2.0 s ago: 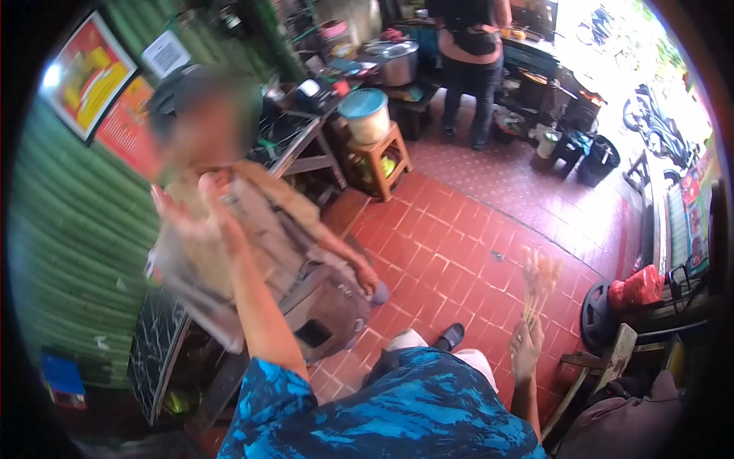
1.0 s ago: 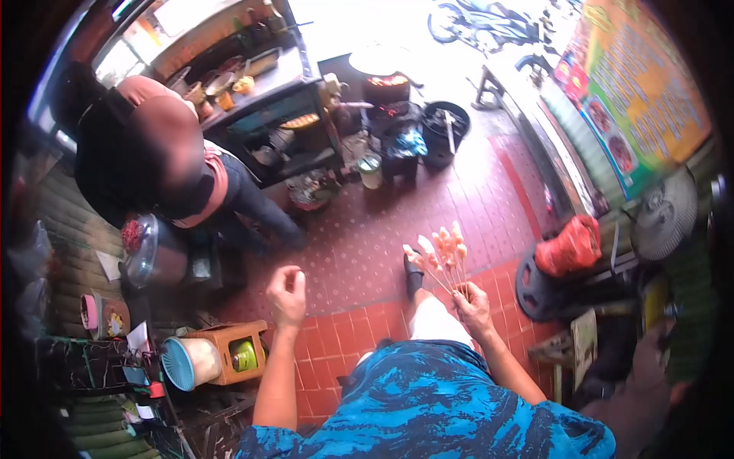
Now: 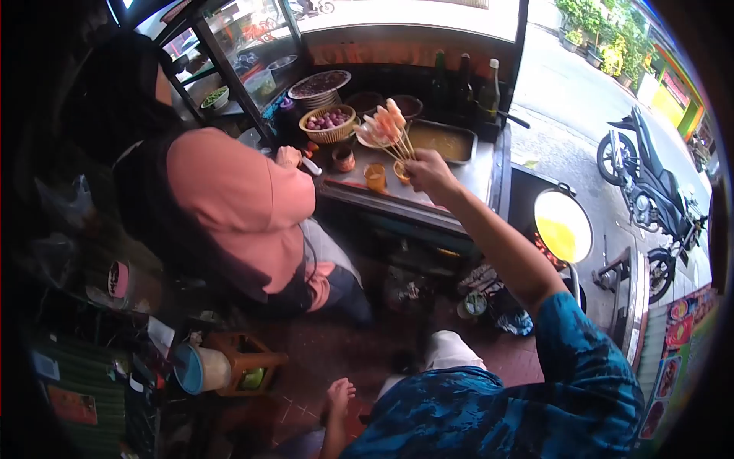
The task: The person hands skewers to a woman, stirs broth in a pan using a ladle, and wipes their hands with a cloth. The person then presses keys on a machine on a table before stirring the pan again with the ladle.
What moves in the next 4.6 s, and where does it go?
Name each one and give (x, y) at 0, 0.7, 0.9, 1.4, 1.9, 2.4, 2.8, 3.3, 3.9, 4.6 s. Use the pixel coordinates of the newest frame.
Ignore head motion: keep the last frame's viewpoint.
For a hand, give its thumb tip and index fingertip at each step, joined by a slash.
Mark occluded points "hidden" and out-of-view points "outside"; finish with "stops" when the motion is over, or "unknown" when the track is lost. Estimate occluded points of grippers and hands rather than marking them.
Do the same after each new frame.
bunch of meat skewers: (389, 131) (318, 93) (319, 92) (319, 92) (319, 92) hidden hidden hidden hidden hidden
wooden-handled ladle: (508, 266) (508, 266) (508, 266) (508, 266) (508, 266) (508, 266) (508, 266) (508, 266) (523, 259) (594, 240)
left hand: (345, 382)/(346, 381) (366, 381)/(365, 381) (355, 381)/(355, 381) (333, 366)/(333, 366) (392, 376)/(390, 374) (449, 381)/(447, 380) (454, 368)/(453, 369) (467, 348)/(466, 348) (461, 415)/(461, 415) (477, 354)/(475, 354)
right hand: (404, 165)/(403, 170) (321, 95)/(323, 98) (340, 135)/(336, 142) (462, 348)/(468, 350) (514, 414)/(509, 419) (547, 391)/(545, 392) (565, 356)/(562, 358) (585, 273)/(581, 281) (503, 266)/(502, 270) (609, 268)/(602, 267)

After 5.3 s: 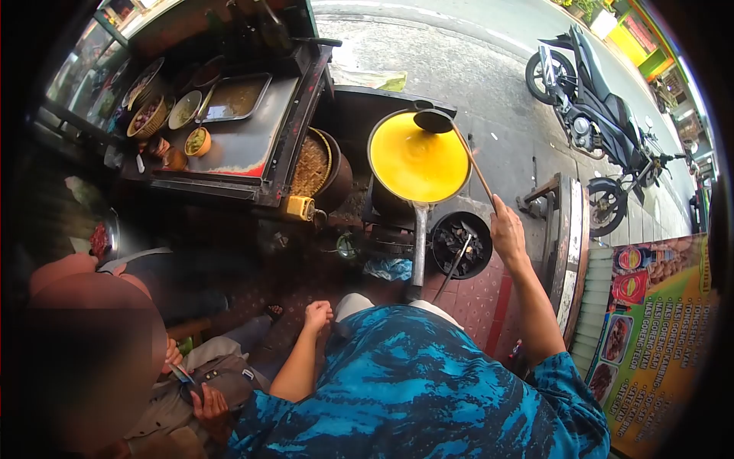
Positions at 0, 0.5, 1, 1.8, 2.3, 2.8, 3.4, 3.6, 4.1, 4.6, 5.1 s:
wooden-handled ladle: (468, 156) (458, 167) (446, 190) (444, 180) (465, 175) (465, 165) (456, 155) (463, 166) (465, 184) (452, 210) (443, 195)
left hand: (327, 303)/(330, 303) (320, 320)/(322, 320) (322, 315)/(324, 315) (318, 313)/(321, 312) (320, 315)/(321, 314) stops
right hand: (495, 214)/(497, 195) (484, 218)/(485, 202) (469, 229)/(467, 223) (480, 218)/(473, 218) (492, 224)/(487, 220) (490, 226)/(491, 205) (490, 215)/(486, 195) (491, 219)/(487, 202) (483, 242)/(483, 227) (464, 251)/(462, 244) (470, 235)/(464, 232)

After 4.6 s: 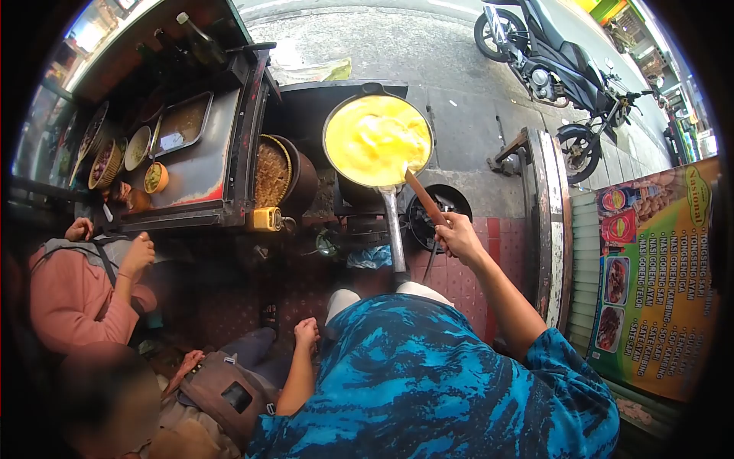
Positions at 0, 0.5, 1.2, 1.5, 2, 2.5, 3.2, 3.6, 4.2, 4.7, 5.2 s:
wooden-handled ladle: (417, 189) (404, 176) (426, 155) (429, 147) (426, 138) (416, 144) (393, 142) (405, 139) (437, 142) (351, 157) (276, 185)
left hand: (314, 320)/(316, 318) (315, 322)/(317, 320) (317, 321)/(318, 319) (316, 320)/(319, 318) (316, 321)/(317, 320) (318, 324)/(320, 323) (316, 330)/(318, 329) (318, 325)/(320, 324) (315, 311)/(317, 311) (312, 316)/(314, 314) (300, 332)/(302, 330)
right hand: (440, 228)/(436, 220) (441, 211)/(435, 208) (463, 209)/(458, 202) (465, 209)/(461, 196) (465, 214)/(467, 192) (463, 225)/(461, 203) (445, 218)/(442, 197) (447, 218)/(446, 195) (464, 228)/(467, 208) (401, 223)/(401, 204) (306, 211)/(304, 203)

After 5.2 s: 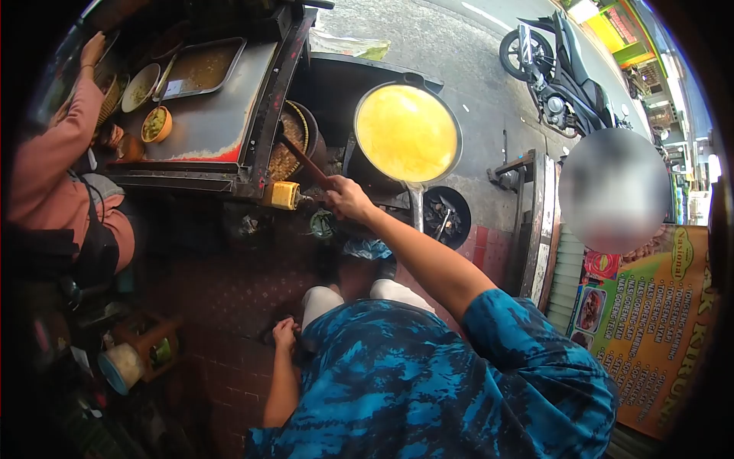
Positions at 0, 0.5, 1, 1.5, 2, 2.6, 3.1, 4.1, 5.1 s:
wooden-handled ladle: (302, 158) (301, 182) stops
left hand: (291, 318)/(292, 316) (288, 312)/(290, 312) (298, 266)/(299, 265) (303, 281)/(302, 280) (328, 305)/(325, 303) (338, 315)/(335, 312) (324, 325)/(324, 324) (331, 242)/(332, 240) (335, 238)/(335, 240)
right hand: (330, 194)/(328, 184) (382, 228)/(383, 222) (452, 295)/(451, 298) (439, 308)/(435, 304) (455, 300)/(456, 291) (451, 309)/(449, 305) (451, 305)/(448, 301) (447, 300)/(449, 303) (412, 365)/(391, 358)

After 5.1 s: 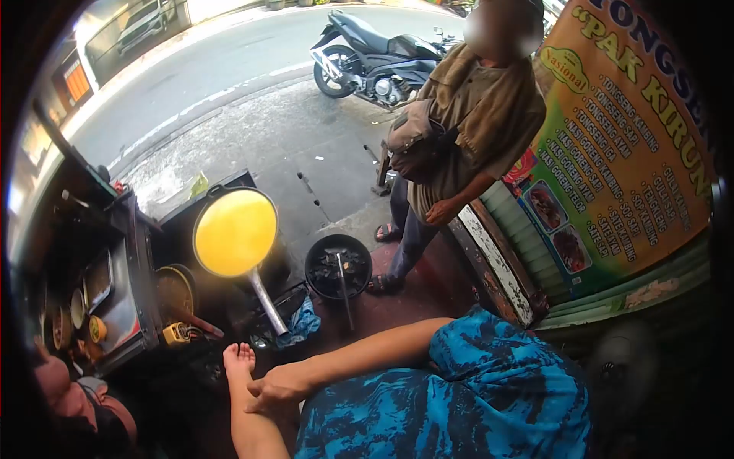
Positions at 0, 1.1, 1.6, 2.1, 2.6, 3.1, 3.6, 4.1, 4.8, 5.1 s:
blue patterned cloth: (299, 325) (299, 325) (299, 325) (299, 325) (302, 326) (275, 360) (258, 372) (253, 375) (236, 321) (215, 263)
left hand: (233, 344)/(234, 345) (253, 351)/(256, 351) (273, 358)/(275, 358) (287, 333)/(293, 331) (289, 349)/(288, 345) (272, 380)/(269, 373) (244, 374)/(222, 359) (241, 373)/(233, 359) (214, 316)/(209, 299) (132, 242)/(157, 215)
right hand: (276, 411)/(250, 410) (275, 404)/(270, 399) (340, 341)/(342, 341) (394, 324)/(396, 311) (380, 331)/(381, 322) (270, 341)/(272, 352) (235, 352)/(236, 362) (256, 370)/(244, 369) (247, 326)/(233, 289) (210, 278)/(196, 237)

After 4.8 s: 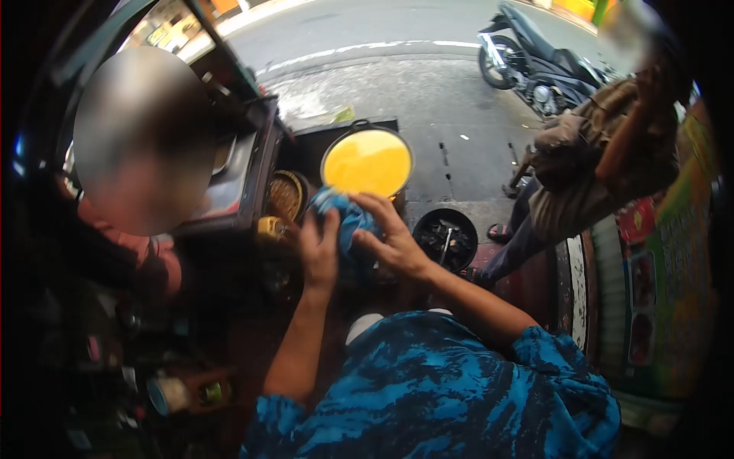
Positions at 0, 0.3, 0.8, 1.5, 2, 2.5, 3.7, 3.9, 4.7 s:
blue patterned cloth: (347, 227) (353, 168) (260, 271) (277, 334) (316, 323) (326, 248) (334, 246) (324, 273) (328, 267)
left hand: (331, 211)/(332, 197) (286, 117)/(316, 109) (294, 118)/(307, 121) (289, 147)/(295, 147) (277, 140)/(282, 138) (310, 240)/(322, 231) (302, 258)/(336, 245) (297, 265)/(323, 255) (321, 266)/(325, 252)
right hand: (357, 235)/(360, 198) (351, 172)/(353, 134) (292, 295)/(268, 277) (301, 353)/(270, 333) (316, 326)/(291, 305) (336, 282)/(322, 240) (333, 308)/(320, 254) (345, 294)/(323, 282) (361, 311)/(331, 281)

